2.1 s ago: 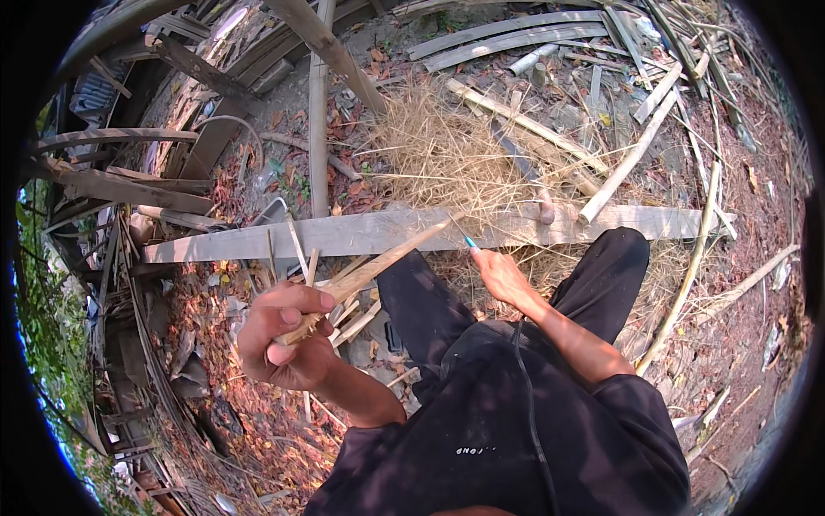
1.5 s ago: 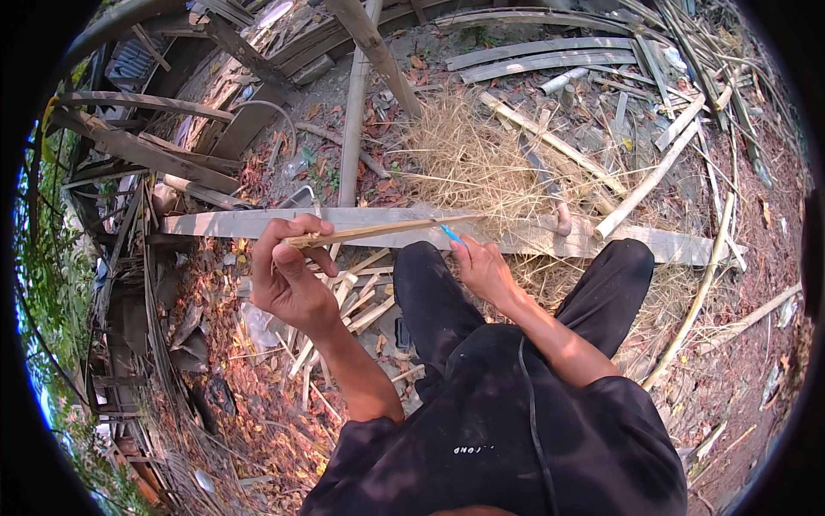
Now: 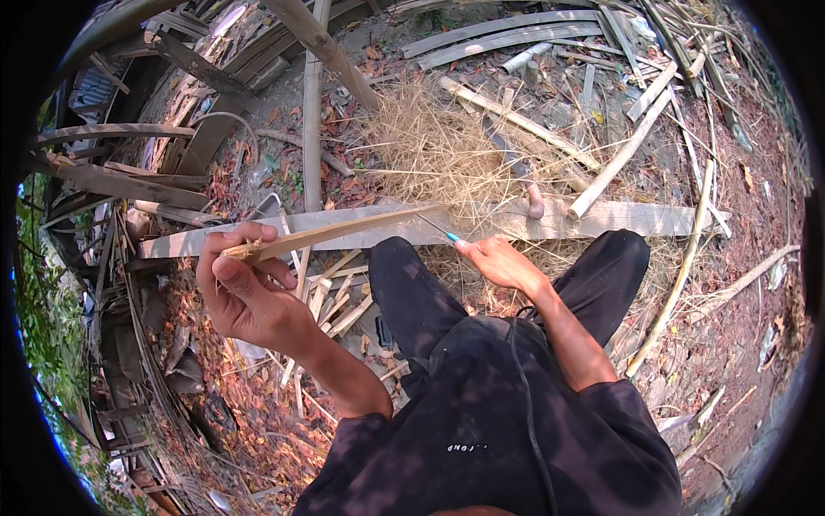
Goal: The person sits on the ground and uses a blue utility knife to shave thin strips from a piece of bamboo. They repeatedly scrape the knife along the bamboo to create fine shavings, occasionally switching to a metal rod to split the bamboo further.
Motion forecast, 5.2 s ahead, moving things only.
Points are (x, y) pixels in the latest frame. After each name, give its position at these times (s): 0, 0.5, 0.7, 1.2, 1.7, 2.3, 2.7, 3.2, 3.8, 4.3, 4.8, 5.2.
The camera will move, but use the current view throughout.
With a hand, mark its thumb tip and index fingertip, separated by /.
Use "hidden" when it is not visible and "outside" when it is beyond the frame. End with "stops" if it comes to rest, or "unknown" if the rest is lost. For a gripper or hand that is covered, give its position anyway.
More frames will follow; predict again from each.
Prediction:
flat bamboo strip: (335, 231) (332, 223) (344, 226) (350, 245) (335, 240) (331, 239) (341, 237) (333, 230) (335, 227) (329, 241) (340, 241) (344, 240)
blue utility knife: (451, 237) (450, 217) (461, 218) (461, 209) (455, 207) (379, 248) (394, 242) (429, 232) (386, 251) (380, 249) (399, 247) (396, 237)
left hand: (212, 267)/(231, 230) (210, 266)/(227, 228) (228, 279)/(236, 232) (237, 289)/(247, 246) (233, 293)/(243, 249) (233, 294)/(249, 251) (237, 298)/(254, 254) (239, 286)/(253, 244) (245, 268)/(251, 232) (241, 254)/(246, 235) (244, 242)/(245, 229) (260, 238)/(264, 223)
right hand: (465, 243)/(480, 264) (458, 220)/(469, 239) (461, 223)/(476, 238) (469, 206)/(467, 232) (459, 214)/(469, 223) (400, 279)/(418, 286) (417, 264)/(431, 265) (434, 247)/(447, 252) (393, 285)/(410, 279) (389, 283)/(407, 274) (412, 270)/(434, 275) (410, 263)/(427, 262)

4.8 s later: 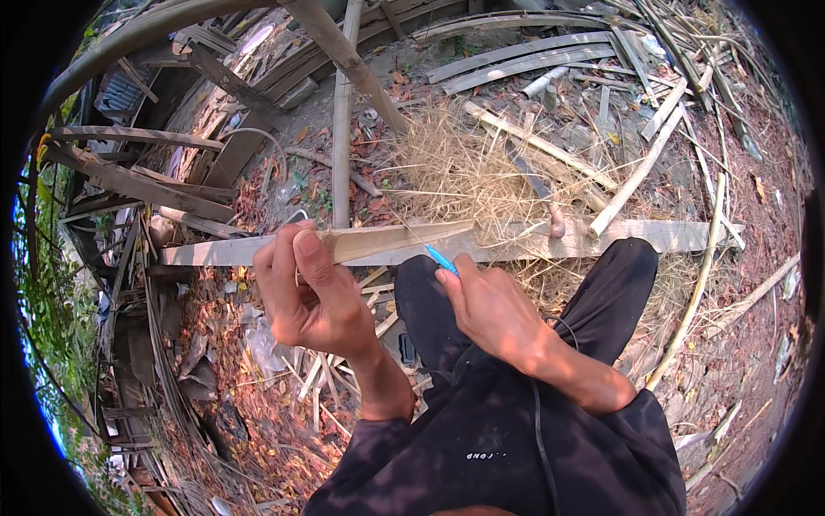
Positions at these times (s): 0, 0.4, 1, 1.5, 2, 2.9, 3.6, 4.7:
flat bamboo strip: (389, 239) (396, 236) (398, 231) (397, 217) (397, 223) (403, 234) (402, 236) (396, 240)
blue utility knife: (434, 254) (435, 242) (499, 249) (418, 256) (432, 236) (453, 241) (499, 257) (584, 212)
left hand: (301, 233)/(300, 223) (320, 229)/(322, 218) (293, 270)/(307, 245) (285, 251)/(290, 228) (293, 253)/(304, 237) (285, 269)/(304, 252) (268, 281)/(281, 249) (253, 259)/(271, 232)
right hand: (446, 275)/(465, 281) (447, 264)/(461, 266) (506, 263)/(513, 270) (433, 270)/(446, 269) (450, 252)/(464, 255) (464, 255)/(473, 255) (496, 260)/(505, 265) (582, 230)/(589, 227)

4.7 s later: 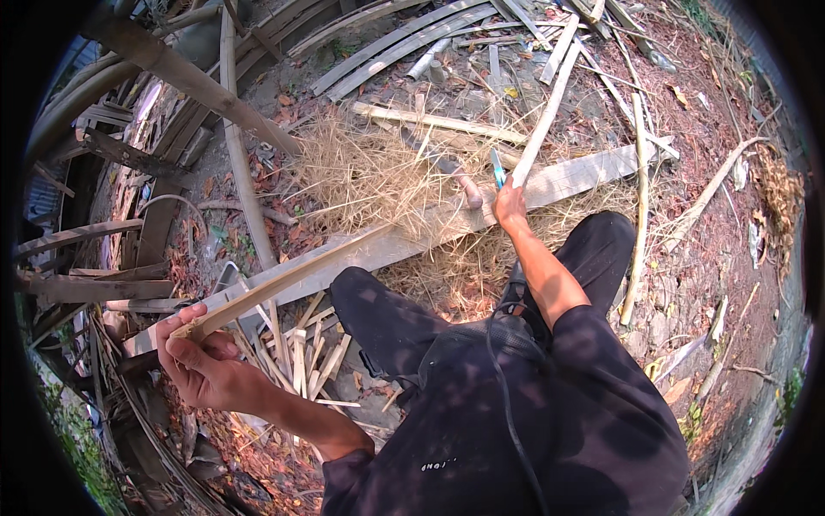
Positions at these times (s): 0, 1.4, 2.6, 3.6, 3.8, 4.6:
flat bamboo strip: (284, 280) (203, 333) (226, 341) (238, 347) stops
blue utility knife: (499, 174) (482, 208) stops
wooden-handled machete: (442, 163) (402, 136) (362, 257) (340, 247) (304, 197) (320, 243)
left hand: (163, 346)/(174, 312) (153, 341)/(138, 341) (186, 360)/(168, 365) (189, 388)/(175, 388) (190, 382)/(174, 383) (183, 379)/(171, 387)
right hand: (501, 192)/(508, 187) (440, 189)/(453, 188) (416, 274)/(423, 269) (400, 265)/(409, 258) (362, 250)/(364, 240) (387, 272)/(388, 268)

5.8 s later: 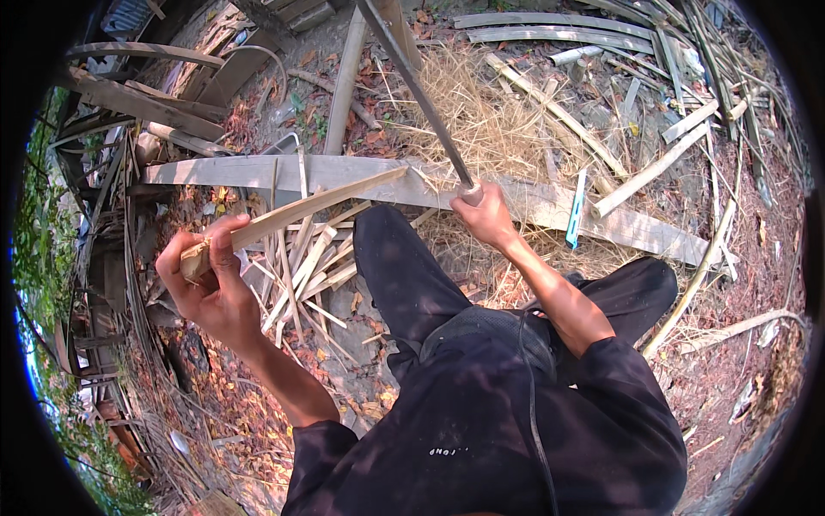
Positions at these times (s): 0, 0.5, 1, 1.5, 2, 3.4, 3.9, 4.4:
flat bamboo strip: (294, 212) (295, 215) (293, 223) (312, 210) (313, 208) (315, 206) (332, 203) (327, 200)
blue utility knife: (576, 212) (576, 212) (576, 212) (576, 212) (577, 210) (404, 187) (459, 193) (427, 188)
wooden-handled machete: (431, 114) (443, 191) (447, 213) (521, 112) (524, 131) stops
left hand: (215, 232)/(195, 237) (215, 242)/(199, 248) (198, 235)/(190, 248) (232, 230)/(207, 209) (230, 209)/(203, 198) (226, 236)/(200, 245) (241, 232)/(213, 244) (233, 218)/(206, 230)
right hand: (458, 203)/(465, 207) (484, 242)/(484, 240) (481, 256)/(484, 257) (521, 165)/(536, 164) (564, 224)/(588, 221) (411, 211)/(424, 205) (455, 203)/(462, 201) (432, 203)/(440, 203)

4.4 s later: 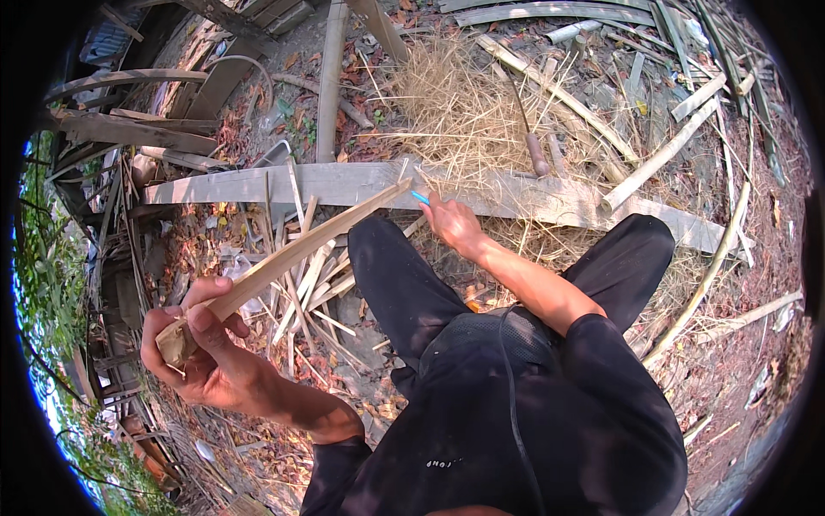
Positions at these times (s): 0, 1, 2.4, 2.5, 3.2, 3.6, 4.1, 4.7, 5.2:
flat bamboo strip: (286, 258) (271, 272) (217, 267) (218, 269) (218, 279) (222, 276) (222, 264) (247, 268) (250, 264)
blue utility knife: (419, 197) (362, 223) (240, 272) (285, 244) (255, 280) (376, 225) (323, 232) (327, 235) (350, 217)
left hand: (188, 305)/(172, 310) (192, 330)/(171, 326) (165, 294)/(173, 280) (163, 297)/(173, 282) (171, 290)/(177, 286) (164, 286)/(169, 276) (157, 276)/(160, 265) (157, 314)/(169, 291) (154, 319)/(169, 289)
right hand: (429, 208)/(438, 206) (390, 250)/(396, 243) (315, 289)/(327, 275) (347, 257)/(360, 252) (328, 288)/(343, 279) (411, 232)/(426, 235) (365, 242)/(383, 241) (367, 259)/(382, 255) (387, 234)/(404, 232)

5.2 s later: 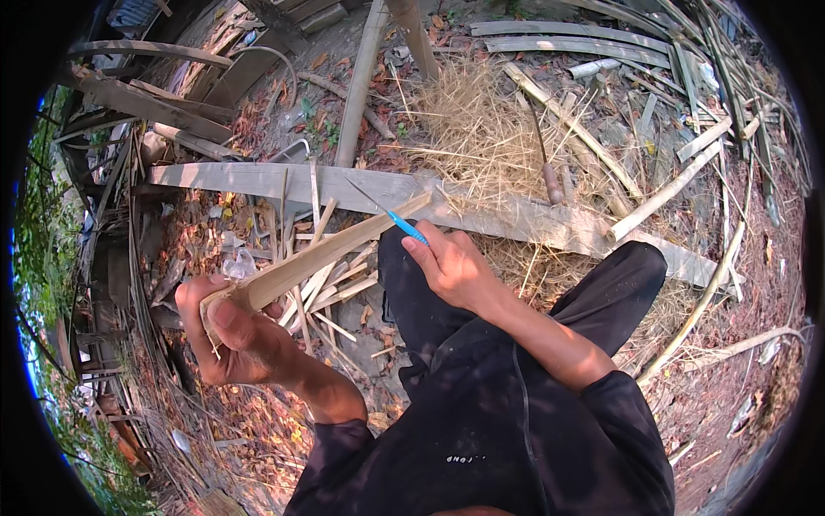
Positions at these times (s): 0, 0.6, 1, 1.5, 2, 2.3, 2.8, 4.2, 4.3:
flat bamboo strip: (318, 255) (306, 253) (299, 253) (292, 256) (293, 255) (304, 257) (306, 258) (304, 284) (305, 285)
blue utility knife: (400, 223) (464, 223) (412, 216) (416, 213) (437, 217) (457, 221) (458, 218) (404, 241) (414, 241)
left hand: (204, 301)/(214, 270) (205, 295)/(213, 267) (203, 294)/(215, 265) (202, 301)/(212, 267) (198, 323)/(205, 278) (209, 351)/(216, 299) (200, 352)/(206, 300) (223, 381)/(226, 329) (223, 380)/(225, 328)
right hand: (420, 244)/(432, 244) (453, 237)/(465, 231) (426, 236)/(432, 234) (425, 228)/(433, 229) (448, 228)/(455, 227) (461, 227)/(470, 233) (462, 229)/(469, 233) (421, 258)/(435, 267) (426, 253)/(440, 263)

